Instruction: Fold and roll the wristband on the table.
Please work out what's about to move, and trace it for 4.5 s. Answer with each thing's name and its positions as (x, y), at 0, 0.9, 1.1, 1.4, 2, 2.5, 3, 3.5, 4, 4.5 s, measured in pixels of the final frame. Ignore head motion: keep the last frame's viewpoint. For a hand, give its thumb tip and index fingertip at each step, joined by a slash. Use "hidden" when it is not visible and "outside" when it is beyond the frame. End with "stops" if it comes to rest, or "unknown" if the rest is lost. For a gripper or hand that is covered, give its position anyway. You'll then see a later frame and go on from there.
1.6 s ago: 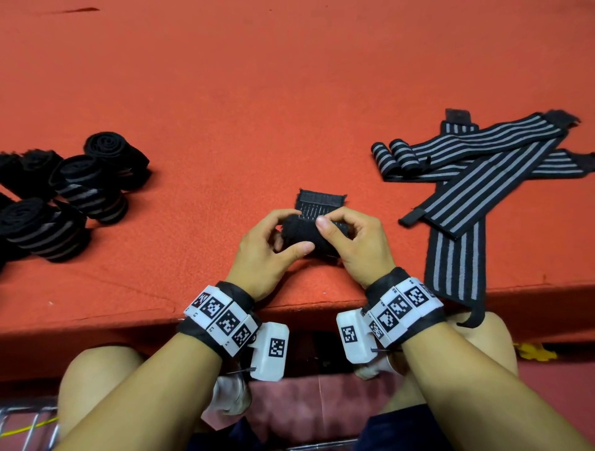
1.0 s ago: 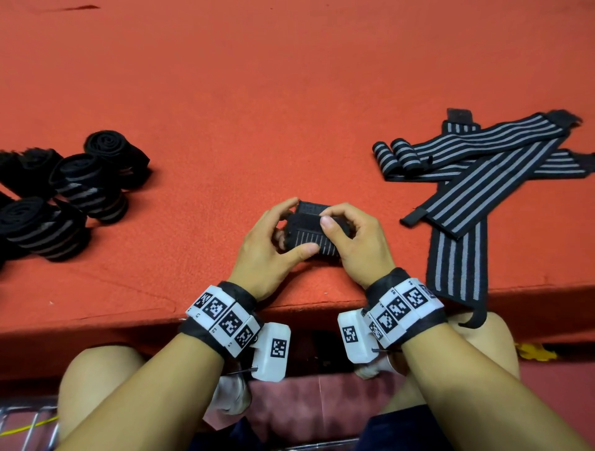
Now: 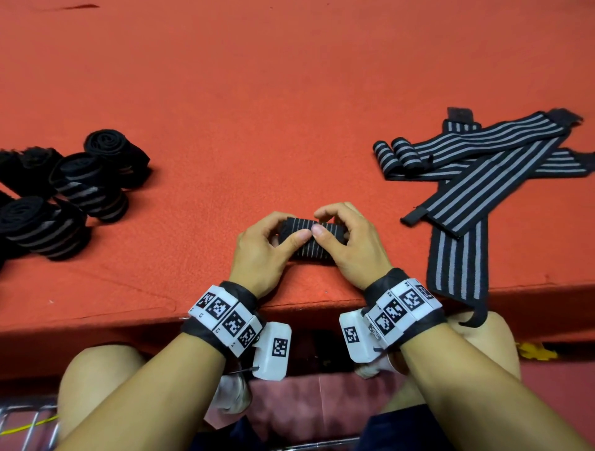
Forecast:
black wrist wrap with thin stripes: (311, 238) (308, 231) (309, 226) (307, 230) (269, 202) (132, 215) (24, 256) (21, 255) (5, 264) (5, 264)
left hand: (309, 231)/(301, 226) (307, 223)/(302, 225) (314, 236)/(301, 217) (312, 240)/(302, 221) (270, 225)/(250, 203) (89, 245)/(82, 234) outside outside (29, 243)/(14, 230) (361, 207)/(370, 203)
right hand: (316, 227)/(314, 221) (307, 249)/(307, 212) (310, 229)/(317, 208) (311, 223)/(314, 219) (276, 213)/(296, 202) (125, 236)/(101, 218) outside outside (64, 257)/(52, 227) (377, 203)/(380, 190)

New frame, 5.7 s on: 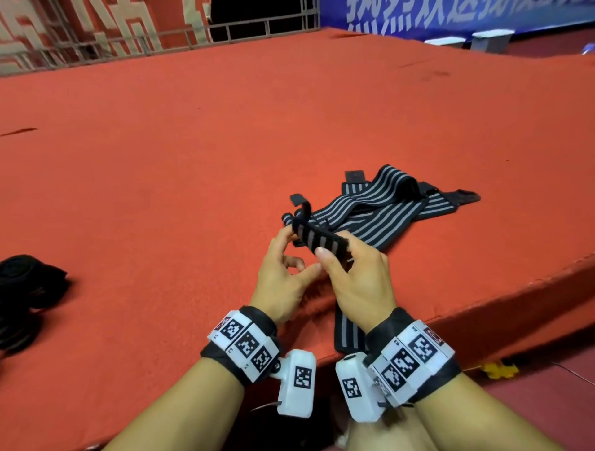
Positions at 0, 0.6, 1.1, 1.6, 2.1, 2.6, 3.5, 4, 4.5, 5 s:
black and grey striped wrist wrap: (358, 232) (316, 268) (262, 287) (258, 311) (243, 312) (205, 308) (138, 370) (177, 315) (214, 317) (213, 337)
left hand: (324, 264)/(310, 225) (241, 247)/(245, 249) (222, 287)/(216, 284) (194, 310)/(182, 304) (179, 309)/(182, 303) (117, 278)/(117, 303) outside (113, 231)/(117, 234) (178, 225)/(179, 222) (240, 222)/(238, 212)
right hand: (321, 248)/(319, 247) (310, 279)/(305, 276) (244, 320)/(246, 311) (255, 298)/(264, 296) (235, 322)/(229, 279) (182, 335)/(149, 303) (33, 260)/(48, 270) (157, 241)/(154, 220) (198, 242)/(201, 212) (261, 216)/(269, 205)

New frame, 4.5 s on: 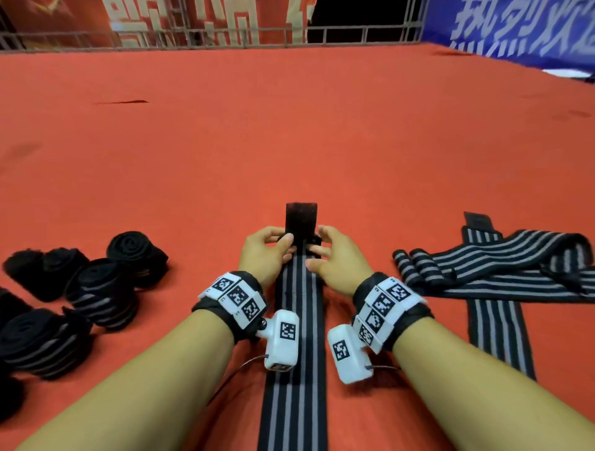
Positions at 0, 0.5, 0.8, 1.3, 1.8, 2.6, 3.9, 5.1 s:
black and grey striped wrist wrap: (302, 349) (291, 365) stops
black and grey striped wrist wrap: (502, 255) (502, 255) (502, 253) (540, 249) (414, 190) (309, 238) (317, 303) (375, 364)
left hand: (288, 238)/(292, 237) (356, 252)/(357, 241) (432, 274)/(427, 261) (434, 278)/(427, 259) (441, 251)/(453, 250) (282, 184)/(291, 179) (268, 219)/(366, 220) unknown
right hand: (308, 263)/(313, 229) (381, 251)/(390, 240) (424, 271)/(442, 260) (465, 239)/(467, 236) (561, 131)/(549, 107) (335, 315)/(327, 268) (337, 269)/(323, 185) unknown

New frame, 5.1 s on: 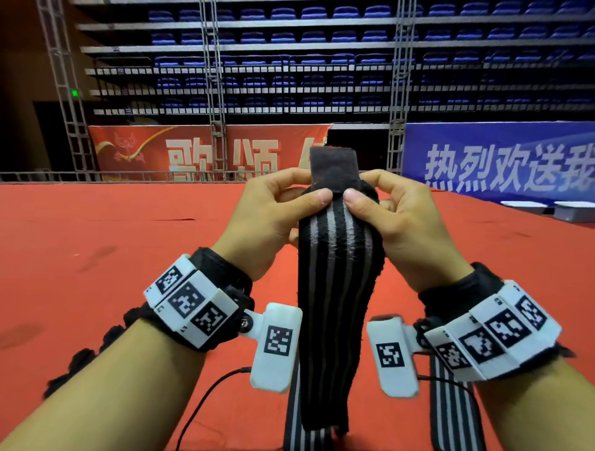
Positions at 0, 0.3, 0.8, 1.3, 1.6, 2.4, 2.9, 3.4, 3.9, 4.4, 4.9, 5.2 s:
black and grey striped wrist wrap: (297, 428) hidden hidden hidden hidden hidden hidden hidden hidden (318, 397) (313, 367) (308, 355)
black and grey striped wrist wrap: (335, 293) (324, 320) (311, 362) (312, 369) (313, 371) (313, 376) (312, 392) (312, 392) (309, 397) (319, 387) (315, 360) (311, 351)
left hand: (325, 196)/(328, 187) (321, 224)/(327, 221) (308, 304)/(310, 299) (307, 317)/(309, 312) (309, 316)/(308, 312) (307, 317)/(314, 306) (309, 325)/(302, 307) (298, 378)/(287, 397) (303, 414)/(292, 416) (313, 385)/(311, 385) (312, 377)/(298, 350) (311, 366)/(306, 350)
right hand: (346, 193)/(339, 191) (336, 223)/(329, 221) (312, 305)/(315, 309) (317, 322)/(318, 321) (318, 335)/(320, 322) (315, 335)/(318, 313) (314, 338)/(318, 314) (328, 388)/(337, 384) (317, 416)/(322, 413) (326, 384)/(323, 386) (327, 379)/(332, 373) (334, 374)/(329, 357)

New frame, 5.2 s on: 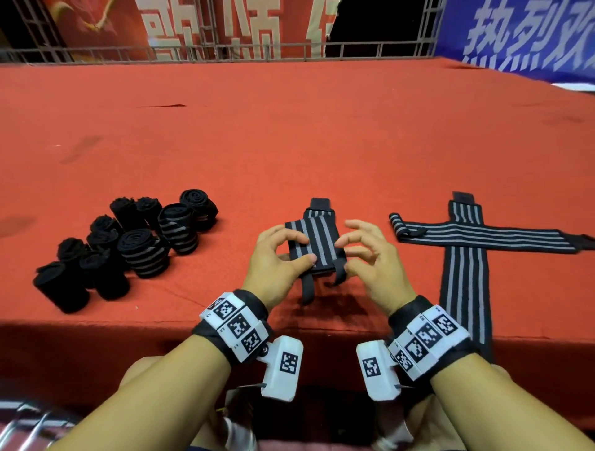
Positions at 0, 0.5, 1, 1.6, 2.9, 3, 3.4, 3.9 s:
black and grey striped wrist wrap: (312, 246) (323, 242) (323, 252) (323, 248) (318, 252) (319, 250) (322, 253) (323, 261)
black and grey striped wrist wrap: (315, 242) (323, 241) (323, 252) (323, 246) (318, 250) (319, 250) (322, 252) (323, 259)
left hand: (315, 258)/(310, 241) (315, 233)/(321, 243) (315, 240)/(318, 221) (319, 243)/(317, 242) (320, 248)/(315, 244) (323, 258)/(312, 241) (319, 262)/(314, 247) (319, 273)/(317, 250)
right hand: (341, 266)/(336, 249) (336, 239)/(344, 222) (331, 254)/(330, 231) (327, 250)/(337, 261) (326, 267)/(323, 241) (328, 263)/(325, 240) (328, 263)/(326, 244) (332, 263)/(329, 254)

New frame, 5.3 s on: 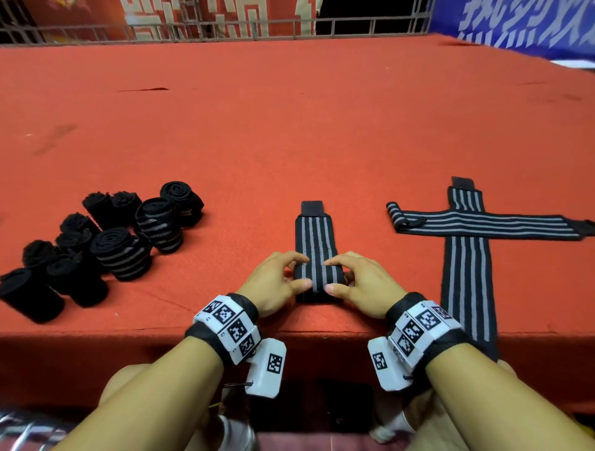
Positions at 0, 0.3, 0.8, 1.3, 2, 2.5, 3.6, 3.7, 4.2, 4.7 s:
left hand: (311, 283)/(310, 260) (313, 292)/(311, 266) (316, 289)/(311, 270) (317, 284)/(316, 266) (324, 294)/(316, 261) (324, 282)/(316, 269) (324, 272)/(313, 263) (326, 288)/(311, 261) (322, 272)/(314, 255) (327, 300)/(324, 250)
right hand: (324, 286)/(321, 263) (328, 277)/(329, 268) (325, 274)/(321, 263) (323, 271)/(324, 272) (327, 270)/(321, 264) (319, 281)/(320, 260) (327, 268)/(328, 262) (330, 262)/(329, 264) (322, 256)/(320, 243) (335, 249)/(335, 266)

